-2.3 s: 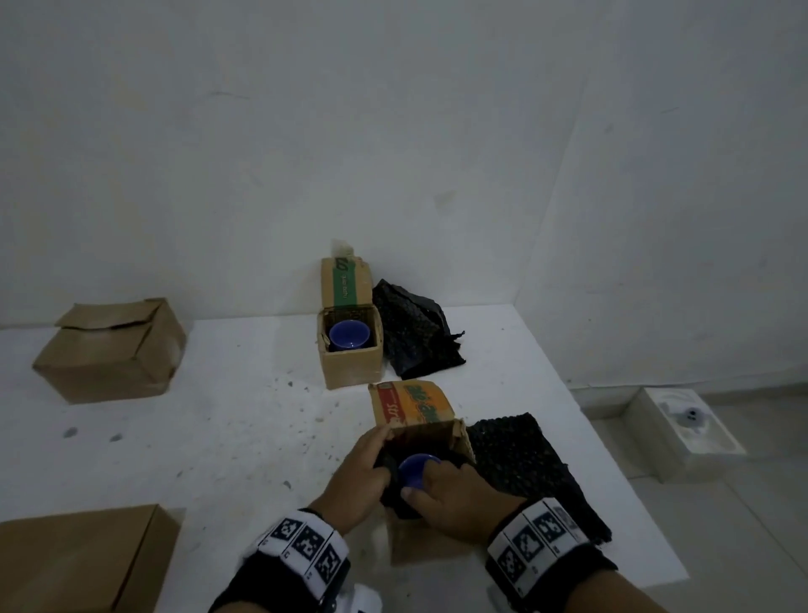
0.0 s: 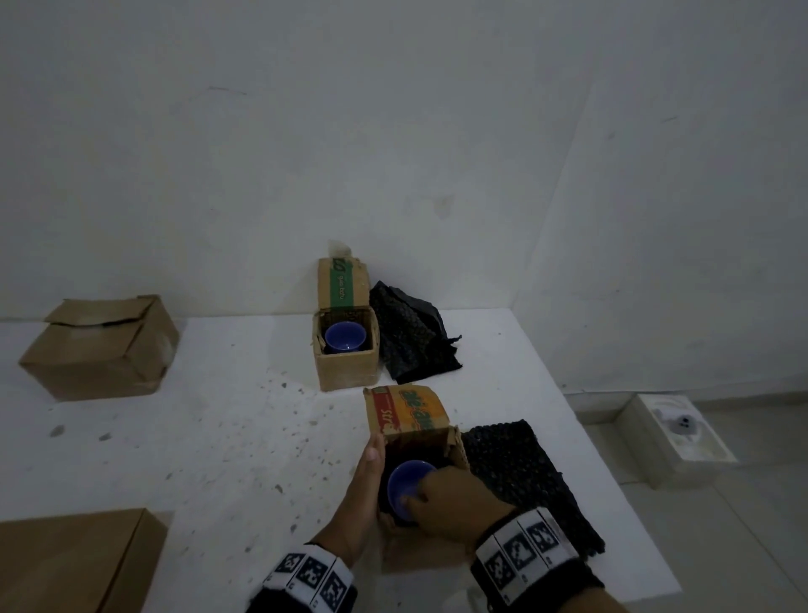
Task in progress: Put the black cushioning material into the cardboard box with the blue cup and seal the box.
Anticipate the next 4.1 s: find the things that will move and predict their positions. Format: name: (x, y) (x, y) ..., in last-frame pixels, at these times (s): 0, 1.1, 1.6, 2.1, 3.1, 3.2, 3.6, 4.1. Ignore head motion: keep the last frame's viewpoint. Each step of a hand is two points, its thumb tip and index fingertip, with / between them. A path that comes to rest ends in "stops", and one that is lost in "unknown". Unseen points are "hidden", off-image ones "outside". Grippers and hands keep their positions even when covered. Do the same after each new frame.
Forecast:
cardboard box with orange printed flap: (419, 493) (422, 492) (422, 489) (423, 488) (444, 467) stops
black bubble wrap sheet: (528, 478) (528, 478) (528, 478) (528, 478) (519, 474) (523, 474) (538, 440) (422, 438)
left hand: (379, 439)/(383, 430) (385, 434)/(392, 433) (386, 439)/(392, 427) (388, 439)/(389, 430) (500, 499)/(492, 490) (504, 497)/(497, 487) (524, 411)/(527, 396) (408, 431)/(398, 404)
right hand: (405, 493)/(435, 517) (391, 491)/(417, 516) (409, 473)/(412, 485) (394, 514)/(390, 454) (513, 519)/(503, 519) (520, 512)/(527, 515) (531, 415)/(542, 416) (442, 437)/(431, 441)

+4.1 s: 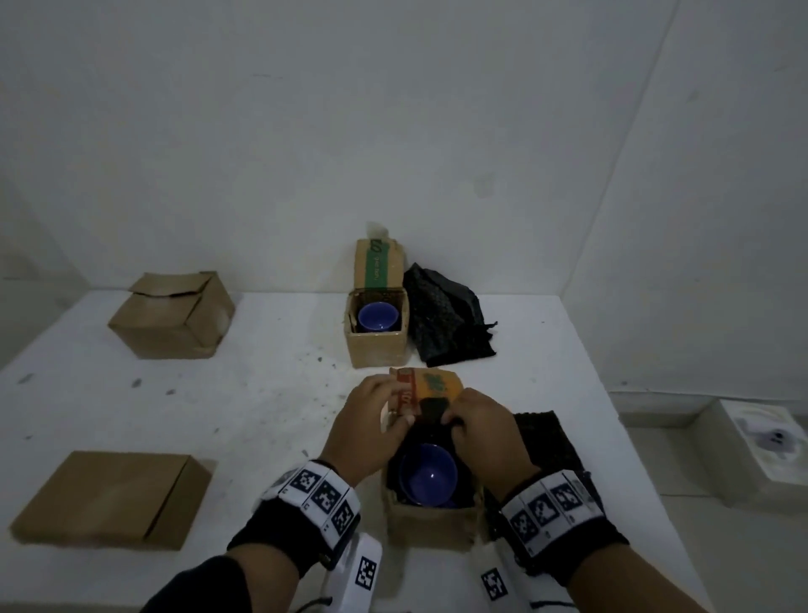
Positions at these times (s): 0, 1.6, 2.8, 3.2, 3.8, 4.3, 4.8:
cardboard box with orange printed flap: (432, 480) (425, 466) (433, 477) (433, 477) (433, 477) (433, 477) (424, 503)
black bubble wrap sheet: (550, 449) (550, 449) (552, 484) (574, 484) (573, 431) (442, 447) (430, 438)
left hand: (415, 415)/(410, 387) (375, 413)/(400, 413) (538, 490)/(502, 465) (537, 501)/(508, 463) (501, 420)/(487, 370) (402, 453)/(392, 407) (403, 463)/(400, 399)
right hand: (454, 424)/(443, 427) (399, 453)/(420, 440) (562, 481)/(582, 476) (586, 480)/(576, 470) (591, 417)/(584, 405) (489, 435)/(518, 419) (418, 477)/(411, 446)

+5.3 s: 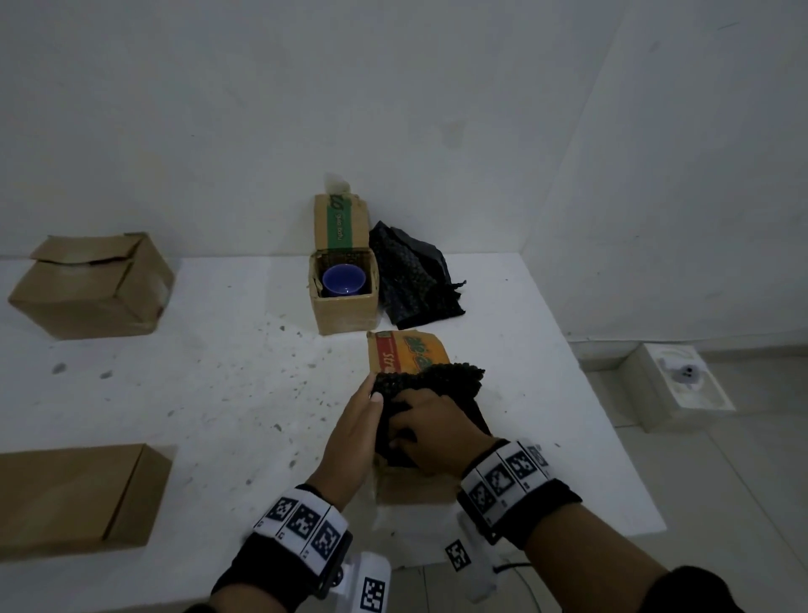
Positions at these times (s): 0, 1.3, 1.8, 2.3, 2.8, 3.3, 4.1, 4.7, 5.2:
cardboard box with orange printed flap: (417, 461) (420, 440) (419, 437) (418, 435) (421, 432) (423, 431) (414, 431) (410, 436) (411, 445)
black bubble wrap sheet: (427, 402) (416, 428) (408, 423) (406, 422) (405, 418) (410, 411) (403, 419) (420, 428) (420, 428)
left hand: (380, 392)/(374, 366) (381, 394)/(380, 367) (382, 396)/(379, 370) (379, 395)/(379, 369) (380, 398)/(379, 371) (380, 400)/(379, 372) (382, 385)/(379, 368) (378, 383)/(387, 367) (346, 388)/(363, 370)
right hand: (394, 437)/(389, 433) (433, 435)/(390, 409) (406, 434)/(390, 395) (395, 447)/(408, 407) (392, 432)/(413, 400) (393, 450)/(402, 430) (385, 449)/(377, 411) (441, 368)/(456, 340) (454, 390)/(440, 379)

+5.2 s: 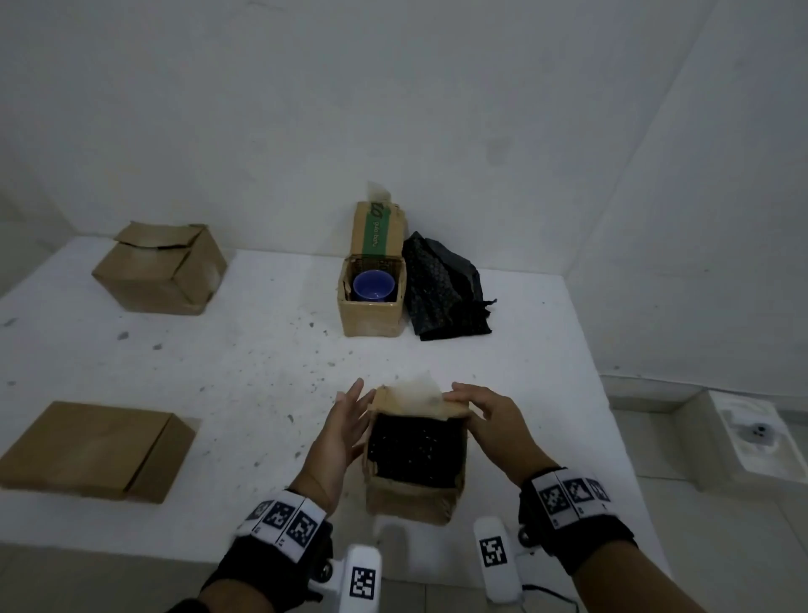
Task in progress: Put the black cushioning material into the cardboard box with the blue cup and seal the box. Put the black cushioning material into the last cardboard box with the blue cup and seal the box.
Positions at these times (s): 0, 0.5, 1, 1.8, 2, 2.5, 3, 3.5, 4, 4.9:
cardboard box with orange printed flap: (415, 458) (418, 452) (422, 448) (425, 442) (424, 443) (430, 426) (430, 426) (430, 426) (430, 426) hidden
crumpled black cushioning sheet: (444, 287) (444, 287) (444, 287) (444, 287) (444, 287) (438, 283) (437, 280) (441, 247) (374, 255) (381, 288)
left hand: (346, 392)/(368, 377) (396, 464)/(373, 400) (393, 467)/(374, 401) (394, 458)/(377, 395) (405, 462)/(378, 378) (419, 311)/(424, 271) (425, 282)/(441, 249) (398, 217)/(393, 203) (363, 222)/(352, 202) (338, 246)/(344, 235)
right hand: (456, 411)/(442, 397) (405, 475)/(437, 424) (397, 492)/(434, 462) (402, 500)/(426, 427) (402, 504)/(428, 418) (432, 294)/(456, 283) (438, 276)/(450, 275) (456, 207)/(446, 185) (394, 234)/(387, 216) (362, 295)/(383, 281)

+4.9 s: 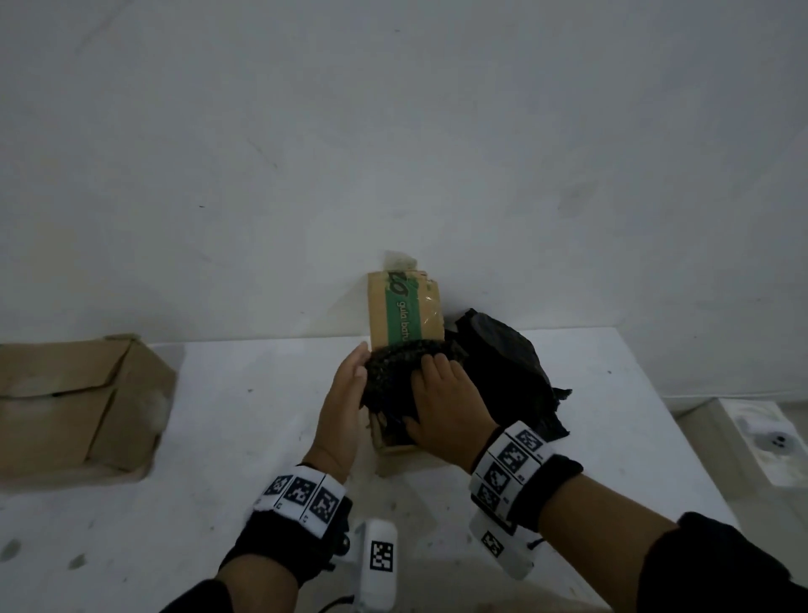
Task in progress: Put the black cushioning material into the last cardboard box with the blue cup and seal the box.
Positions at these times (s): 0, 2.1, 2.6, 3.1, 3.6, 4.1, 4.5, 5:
crumpled black cushioning sheet: (401, 373) (401, 394) (398, 395) (403, 389) (405, 384) (403, 389) (430, 370) hidden
right hand: (402, 421)/(425, 390) (396, 423)/(386, 392) (392, 436)/(395, 435) (383, 425)/(407, 374) (380, 407)/(385, 393) (385, 408)/(401, 373) (456, 368)/(465, 343) (542, 368)/(540, 371)

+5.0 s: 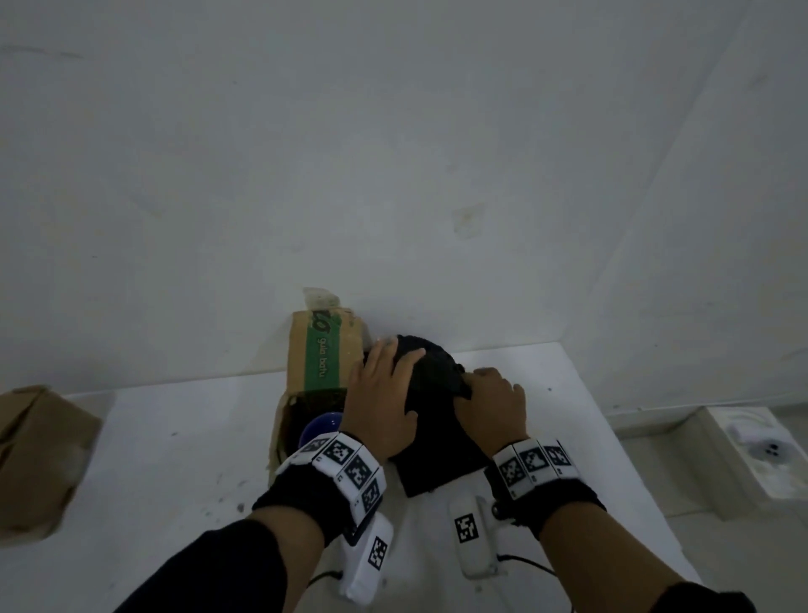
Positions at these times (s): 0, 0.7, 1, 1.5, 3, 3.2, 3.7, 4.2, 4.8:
crumpled black cushioning sheet: (433, 392) (390, 357) (332, 427) (336, 430) (309, 454) (313, 453) (312, 454) (313, 458) hidden
left hand: (413, 406)/(420, 344) (331, 374)/(348, 331) (264, 404)/(299, 381) (289, 427)/(306, 416) (241, 388)/(286, 385) (254, 392)/(287, 382) (271, 400)/(297, 397) (266, 405)/(287, 384) (268, 410)/(284, 385)
right hand: (461, 391)/(462, 394) (414, 336)/(379, 309) (344, 405)/(337, 370) (333, 442)/(331, 407) (300, 462)/(319, 460) (295, 465)/(322, 460) (291, 475)/(299, 479) (298, 470)/(310, 457) (275, 477)/(299, 470)

